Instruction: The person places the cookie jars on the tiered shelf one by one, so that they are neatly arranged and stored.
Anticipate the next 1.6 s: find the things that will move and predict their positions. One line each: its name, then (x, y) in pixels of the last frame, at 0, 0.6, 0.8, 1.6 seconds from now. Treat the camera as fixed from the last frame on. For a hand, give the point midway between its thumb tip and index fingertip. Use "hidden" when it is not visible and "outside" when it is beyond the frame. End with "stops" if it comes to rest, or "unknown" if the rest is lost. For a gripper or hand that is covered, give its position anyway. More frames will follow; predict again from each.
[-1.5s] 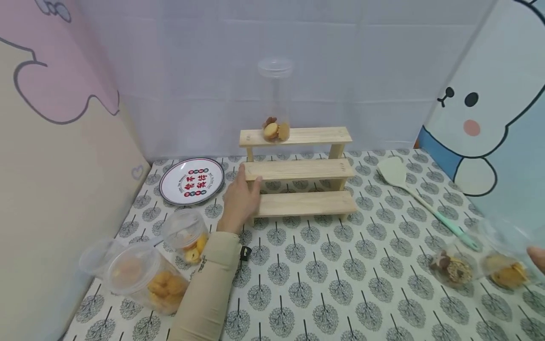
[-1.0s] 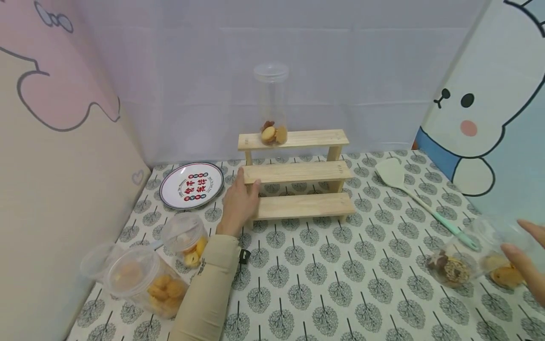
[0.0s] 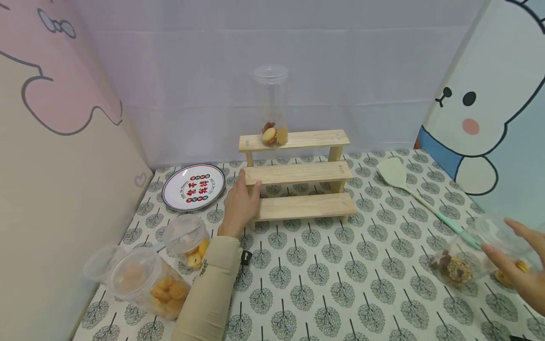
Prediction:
tall clear jar of chocolate ring cookies: (468, 252) (472, 240) (468, 219) (381, 116)
right hand: (500, 223) (498, 206) (491, 183) (388, 80)

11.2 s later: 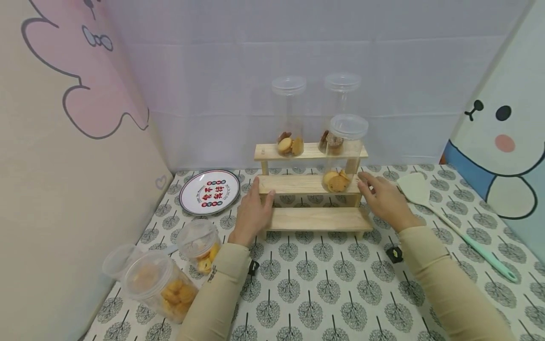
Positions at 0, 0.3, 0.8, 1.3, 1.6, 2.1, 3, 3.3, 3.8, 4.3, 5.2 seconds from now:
medium clear jar of round orange cookies: (162, 287) (162, 287) (162, 287) (162, 287) (162, 287) (166, 288) (164, 288) (164, 288) (166, 288) (191, 274) (257, 200)
left hand: (263, 182) (263, 182) (267, 191) (159, 236) (134, 256) (162, 271) (163, 271) (162, 273) (162, 273) (189, 255) (268, 175)

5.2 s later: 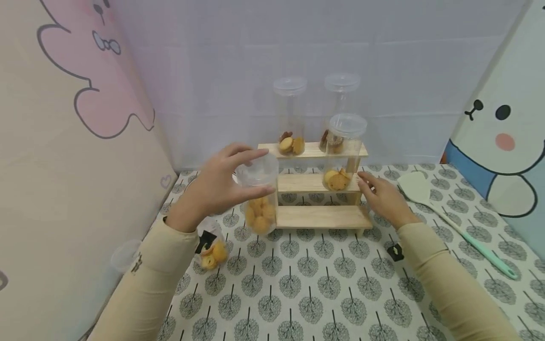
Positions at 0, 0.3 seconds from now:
medium clear jar of round orange cookies: (259, 194) (274, 179)
left hand: (269, 171) (284, 156)

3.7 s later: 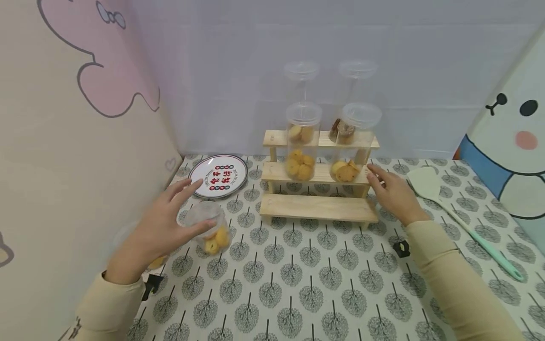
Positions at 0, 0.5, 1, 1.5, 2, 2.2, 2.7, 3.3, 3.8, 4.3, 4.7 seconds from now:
short clear jar of yellow cookies: (209, 228) (209, 228) (211, 229) (211, 230) (211, 231) (212, 228) (224, 211) (266, 192) (302, 187) (326, 195) (343, 198)

